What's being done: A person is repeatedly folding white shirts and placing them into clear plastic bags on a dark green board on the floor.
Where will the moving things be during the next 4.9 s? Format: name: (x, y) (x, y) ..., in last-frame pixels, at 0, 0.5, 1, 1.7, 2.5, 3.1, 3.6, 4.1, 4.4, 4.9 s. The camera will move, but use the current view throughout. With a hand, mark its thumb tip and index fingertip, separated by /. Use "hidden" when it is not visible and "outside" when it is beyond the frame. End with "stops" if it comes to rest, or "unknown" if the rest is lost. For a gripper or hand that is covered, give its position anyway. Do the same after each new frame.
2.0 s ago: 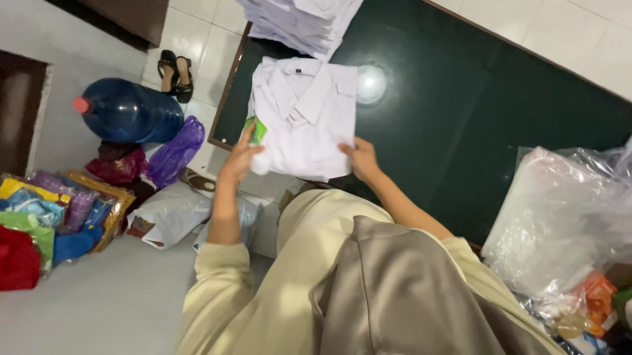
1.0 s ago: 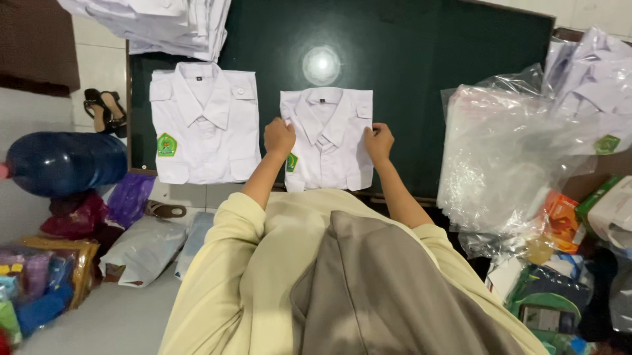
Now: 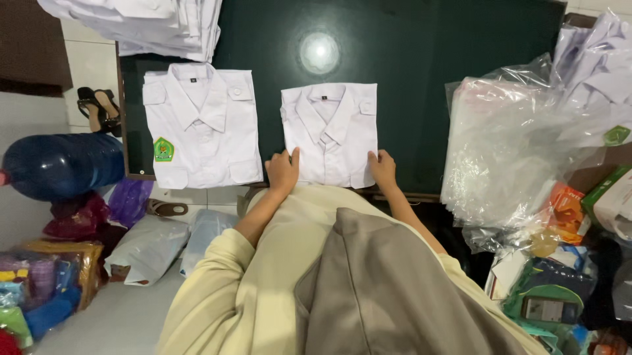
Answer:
folded white shirt with green badge: (331, 136) (328, 136) (332, 135) (366, 106) stops
clear plastic bag: hidden hidden hidden hidden (531, 166) (342, 58) (295, 91) (300, 82) (308, 79) (302, 82)
left hand: (299, 154)/(292, 166) (303, 172)/(284, 166) (307, 193)/(322, 179) (305, 165)/(305, 135) (306, 163)/(290, 129) (337, 147)/(345, 120) (328, 147)/(334, 134) (325, 143)/(331, 125) (325, 141)/(332, 118) (335, 167)/(326, 157)
right hand: (371, 157)/(373, 160) (371, 163)/(378, 160) (364, 178)/(355, 159) (490, 159)/(525, 165) (505, 153)/(515, 137) (353, 114)/(358, 99) (346, 120)/(341, 121) (344, 124)/(344, 126) (369, 105)/(366, 107) (299, 148)/(286, 143)

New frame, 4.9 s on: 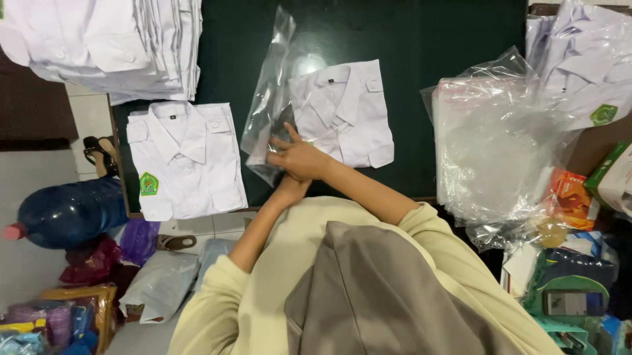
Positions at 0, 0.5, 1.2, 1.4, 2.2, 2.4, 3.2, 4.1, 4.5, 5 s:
folded white shirt with green badge: (343, 116) (343, 116) (360, 137) (375, 143) (369, 144) (354, 151) (389, 151) (371, 163) (383, 167) (349, 160)
clear plastic bag: (272, 104) (256, 108) (252, 101) (256, 106) (256, 105) (256, 105) (263, 102) (276, 93) (274, 95) (289, 100)
left hand: (317, 179)/(309, 171) (290, 157)/(283, 139) (273, 155)/(262, 135) (299, 150)/(303, 139) (351, 157)/(341, 151) (342, 155)/(336, 155) (290, 180)/(285, 158) (300, 168)/(312, 145) (297, 140)/(299, 141) (308, 136)/(315, 131)
right hand: (277, 166)/(263, 163) (309, 149)/(303, 142) (383, 145)/(401, 130) (394, 141)/(412, 131) (366, 162)/(380, 138) (338, 192)/(355, 150) (387, 152)/(392, 150) (374, 171)/(375, 165) (382, 177)/(384, 170) (350, 173)/(351, 162)

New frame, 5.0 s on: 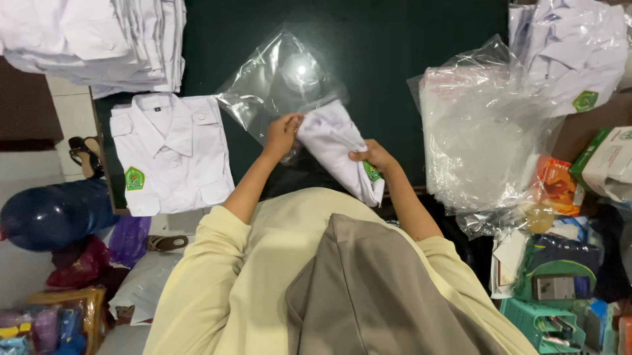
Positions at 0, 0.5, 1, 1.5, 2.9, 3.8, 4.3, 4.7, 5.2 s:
folded white shirt with green badge: (342, 151) (342, 149) (341, 130) (364, 123) (335, 108) (345, 119) (343, 119) stops
clear plastic bag: (279, 91) (280, 88) (326, 98) (373, 105) (339, 110) (344, 117) stops
left hand: (300, 126)/(306, 122) (313, 134)/(318, 118) (348, 168)/(366, 153) (365, 138)/(345, 101) (326, 144)/(325, 150) (333, 153)/(323, 155) (334, 156)/(316, 154) (331, 149)/(316, 145) (326, 173)/(310, 150)
right hand: (342, 163)/(343, 153) (344, 164)/(343, 149) (342, 148)/(345, 138) (363, 129)/(360, 120) (337, 116)/(361, 94) (311, 136)/(301, 119) (341, 112)/(366, 88) (334, 141)/(340, 114) (339, 171)/(322, 149)

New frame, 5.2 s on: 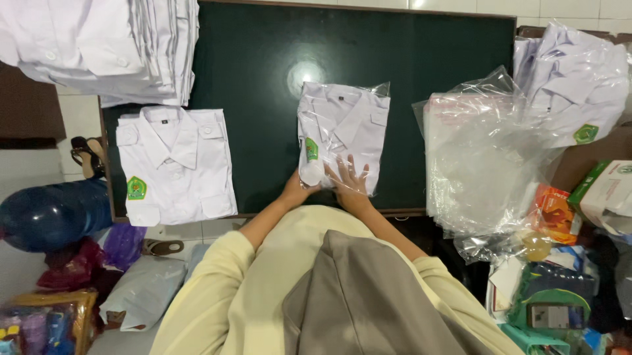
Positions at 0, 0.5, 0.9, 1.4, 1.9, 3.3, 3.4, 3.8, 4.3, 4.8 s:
folded white shirt with green badge: (342, 138) (338, 132) (329, 130) (328, 126) (326, 128) (318, 102) (318, 101) (325, 122) (328, 148) (313, 117)
clear plastic bag: (342, 138) (338, 132) (329, 130) (328, 126) (326, 128) (318, 105) (318, 105) (325, 125) (330, 143) (313, 121)
left hand: (326, 193)/(311, 168) (321, 187)/(311, 172) (317, 185)/(308, 170) (321, 198)/(308, 168) (309, 170)/(305, 169) (306, 171)/(287, 158) (304, 165)/(281, 157) (293, 171)/(286, 177) (274, 109)/(265, 123) (287, 185)/(281, 184)
right hand: (338, 190)/(322, 169) (340, 180)/(321, 167) (343, 159)/(321, 150) (299, 198)/(294, 160) (299, 195)/(295, 162) (362, 165)/(369, 162) (366, 153)/(382, 147) (385, 161)/(381, 167) (415, 108)/(416, 125) (363, 173)/(361, 182)

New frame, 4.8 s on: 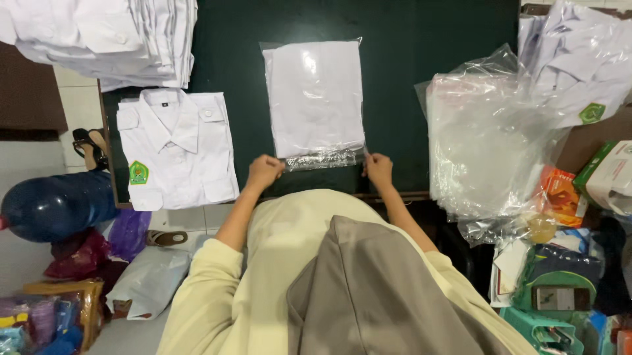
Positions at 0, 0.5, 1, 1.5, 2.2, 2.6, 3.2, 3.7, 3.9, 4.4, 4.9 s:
folded white shirt with green badge: (315, 99) (314, 101) (313, 100) (320, 111) (325, 109) (325, 106) (325, 103) (324, 103) (325, 104) (296, 193) (327, 193)
clear plastic bag: (315, 103) (314, 105) (313, 102) (320, 111) (325, 109) (325, 106) (325, 103) (324, 103) (325, 104) (296, 193) (327, 193)
left hand: (290, 168)/(283, 167) (283, 180)/(290, 167) (277, 180)/(279, 172) (282, 168)/(281, 174) (314, 161)/(308, 159) (317, 159)/(312, 155) (312, 162)/(310, 157) (293, 175)/(306, 157) (296, 159)/(307, 152) (259, 158)/(263, 166) (294, 147)/(296, 151)
right hand: (366, 156)/(364, 165) (360, 164)/(354, 160) (358, 151)/(359, 151) (364, 153)/(366, 154) (366, 156)/(366, 156) (353, 163)/(352, 153) (336, 165)/(334, 139) (346, 164)/(344, 137) (349, 155)/(345, 137) (338, 208)/(327, 181) (352, 223)/(360, 216)

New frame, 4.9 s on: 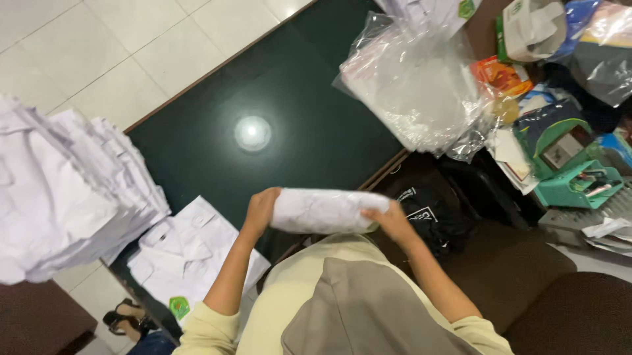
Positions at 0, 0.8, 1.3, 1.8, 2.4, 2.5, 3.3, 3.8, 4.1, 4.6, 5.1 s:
folded white shirt with green badge: (326, 210) outside outside outside outside outside (422, 3) stops
clear plastic bag: (326, 210) outside outside outside outside outside (422, 3) stops
folded white shirt with green badge: (193, 261) (193, 261) (193, 261) (193, 261) (193, 261) (193, 261) (193, 261) (193, 261) (201, 268) (278, 235) (301, 151)
left hand: (278, 197)/(282, 199) (324, 186)/(298, 169) (326, 185)/(299, 171) (326, 188)/(300, 174) (327, 187)/(301, 172) (327, 187)/(301, 171) (297, 192)/(285, 173) (253, 290)/(240, 268) (244, 293)/(238, 274) (296, 281)/(294, 266) (260, 271)/(246, 256)
right hand: (363, 218)/(364, 208) outside outside/(472, 13) outside outside outside (468, 34)/(477, 23) (295, 219)/(292, 213) (242, 253)/(246, 264) (290, 241)/(293, 224) (319, 152)/(325, 139)

